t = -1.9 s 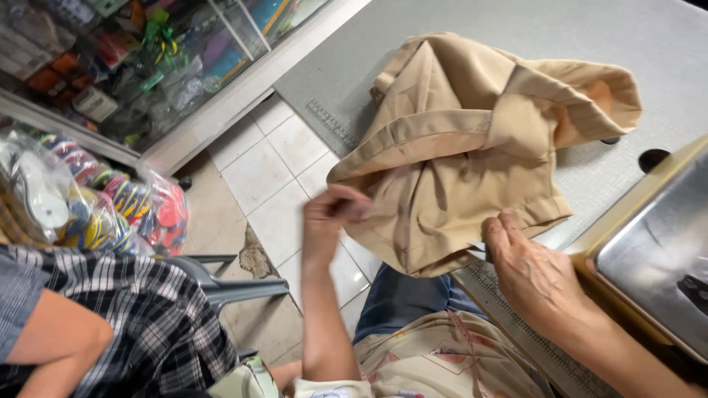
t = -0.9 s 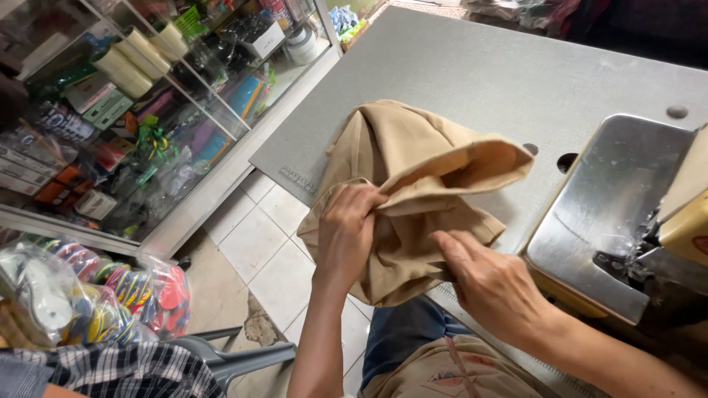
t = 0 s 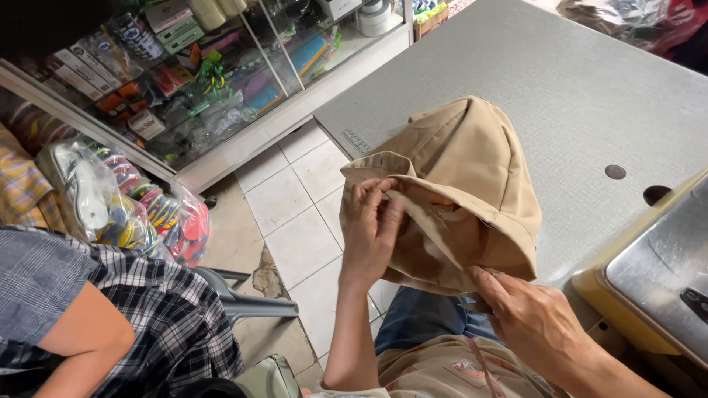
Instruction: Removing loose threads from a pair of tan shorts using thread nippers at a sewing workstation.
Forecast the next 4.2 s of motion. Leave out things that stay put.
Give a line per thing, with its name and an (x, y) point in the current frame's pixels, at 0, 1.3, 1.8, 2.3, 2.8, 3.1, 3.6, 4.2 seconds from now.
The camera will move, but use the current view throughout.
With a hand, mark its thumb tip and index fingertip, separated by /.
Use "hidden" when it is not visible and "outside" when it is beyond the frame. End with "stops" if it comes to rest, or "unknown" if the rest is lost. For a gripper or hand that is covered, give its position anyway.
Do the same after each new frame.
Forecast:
tan shorts: (454, 188) (443, 199) (388, 148) (421, 165) (412, 162) (417, 161) (385, 150) (406, 161)
thread nippers: (476, 301) (531, 212) (465, 48) (512, 48) (499, 80) (487, 89) (409, 151) (467, 176)
left hand: (401, 202)/(396, 181) (423, 165)/(443, 143) (331, 19)/outside (391, 134)/(399, 138) (402, 179)/(404, 143) (413, 162)/(414, 159) (385, 167)/(388, 167) (386, 167)/(389, 154)
right hand: (496, 305)/(475, 272) (517, 207)/(519, 191) (453, 58)/(446, 53) (481, 75)/(483, 76) (480, 113)/(472, 113) (472, 113)/(471, 106) (377, 166)/(405, 149) (448, 181)/(458, 174)

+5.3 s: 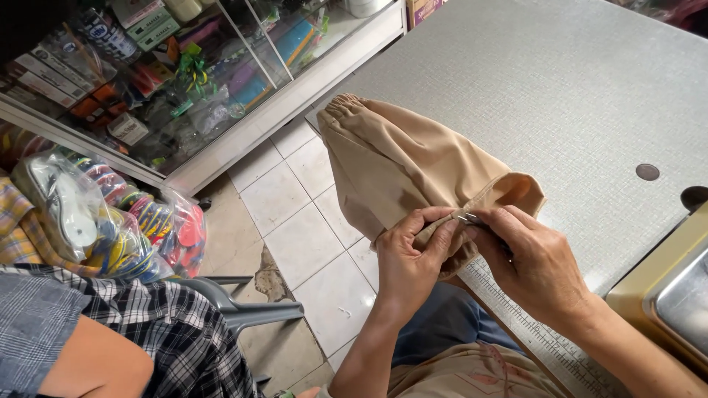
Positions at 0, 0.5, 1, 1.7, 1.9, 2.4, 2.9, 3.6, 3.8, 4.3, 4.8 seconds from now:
thread nippers: (473, 220) (475, 222) (472, 223) (470, 226) (478, 223) (486, 224) stops
left hand: (453, 222)/(453, 215) (453, 225)/(451, 217) (452, 224)/(451, 218) (459, 226)/(457, 222) (459, 225)/(456, 216) (467, 224)/(470, 219) (467, 227)/(459, 212) (468, 227)/(460, 217) (469, 229)/(463, 218) (471, 233)/(458, 214) (470, 231)/(453, 213)
right hand: (474, 231)/(471, 217) (476, 232)/(469, 213) (476, 233)/(468, 212) (471, 238)/(467, 230) (478, 235)/(477, 226) (480, 235)/(482, 220) (483, 234)/(482, 220) (483, 236)/(481, 218) (481, 236)/(483, 220) (486, 234)/(488, 230) (487, 237)/(484, 225)

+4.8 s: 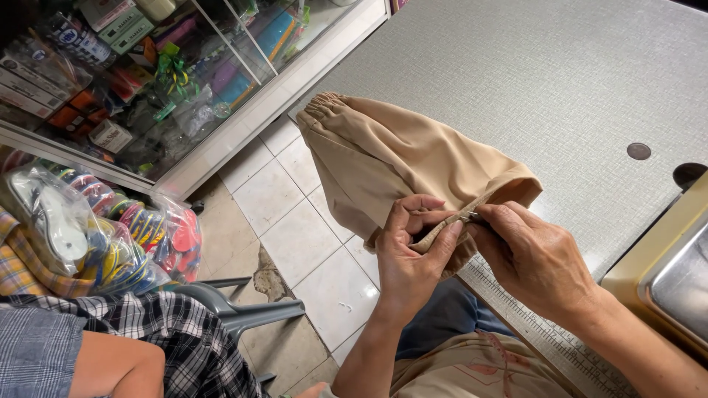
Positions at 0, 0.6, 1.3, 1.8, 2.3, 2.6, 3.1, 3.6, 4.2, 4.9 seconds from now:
thread nippers: (476, 218) (475, 217) (500, 236) (534, 236) (519, 217) (503, 206) (496, 210) (497, 211) (498, 218) (494, 217)
left hand: (459, 225)/(440, 208) (461, 229)/(445, 212) (461, 234)/(442, 208) (451, 230)/(440, 212) (471, 220)/(457, 186) (479, 214)/(459, 182) (476, 211)/(452, 186) (481, 220)/(456, 189) (474, 220)/(457, 198) (475, 225)/(459, 201)
right hand: (477, 230)/(474, 218) (473, 230)/(473, 222) (464, 238)/(477, 215) (502, 225)/(525, 226) (487, 216)/(500, 200) (500, 217)/(499, 201) (499, 219)/(494, 200) (491, 223)/(494, 216) (497, 231)/(498, 217) (496, 230)/(496, 212)

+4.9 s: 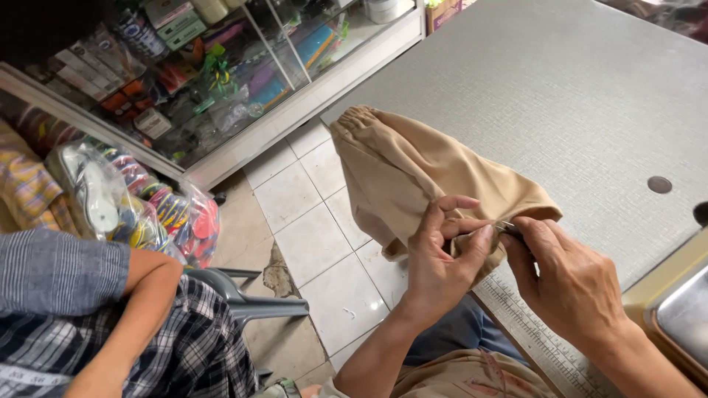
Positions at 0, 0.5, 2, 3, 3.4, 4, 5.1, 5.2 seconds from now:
tan shorts: (434, 182) (437, 182) (444, 181) (456, 187) (459, 184) (458, 180) stops
thread nippers: (510, 229) (509, 233) (548, 242) (508, 176) (516, 215) (469, 216) stops
left hand: (491, 232)/(478, 208) (496, 243)/(478, 207) (505, 205)/(506, 190) (473, 240)/(470, 224) (467, 235)/(459, 206) (450, 219)/(437, 200) stops
right hand: (511, 241)/(513, 224) (506, 245)/(510, 234) (525, 234)/(543, 211) (525, 197)/(523, 183) (485, 223)/(499, 194) (469, 227)/(470, 217) stops

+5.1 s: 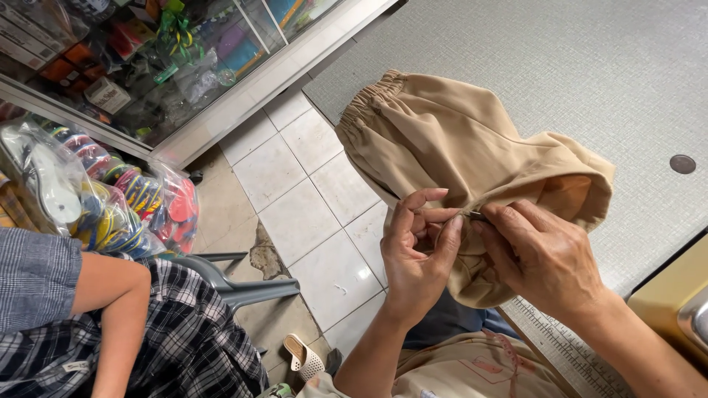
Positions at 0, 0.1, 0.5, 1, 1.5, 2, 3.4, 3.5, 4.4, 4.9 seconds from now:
thread nippers: (478, 216) (480, 214) (476, 217) (505, 198) (485, 221) (489, 221) (524, 236) (518, 239) (543, 201) (570, 245)
left hand: (459, 221)/(445, 196) (461, 222)/(446, 197) (465, 225)/(452, 198) (462, 224)/(449, 198) (457, 224)/(437, 199) (464, 226)/(450, 204) (481, 235)/(462, 206) (485, 237)/(468, 207) (487, 247)/(473, 232) (489, 241)/(473, 192)
right hand: (487, 224)/(483, 212) (482, 228)/(483, 213) (491, 229)/(487, 217) (499, 212)/(502, 199) (484, 231)/(485, 222) (486, 235)/(490, 219) (487, 228)/(497, 228) (490, 229)/(502, 226) (533, 196)/(544, 191) (560, 244)/(581, 192)

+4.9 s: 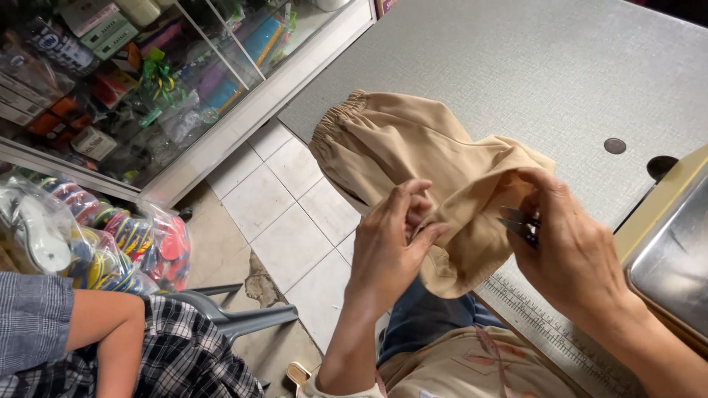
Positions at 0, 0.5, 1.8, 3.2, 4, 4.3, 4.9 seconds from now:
thread nippers: (521, 224) (484, 203) (468, 212) (464, 220) (467, 219) (463, 221) (461, 222)
left hand: (450, 229)/(430, 187) (450, 225)/(452, 196) (448, 217)/(435, 200) (441, 221)/(426, 202) (446, 223)/(433, 202) (444, 223)/(429, 201) (448, 224)/(436, 205)
right hand: (513, 225)/(521, 176) (491, 215)/(493, 187) (477, 220)/(472, 205) (470, 230)/(465, 218) stops

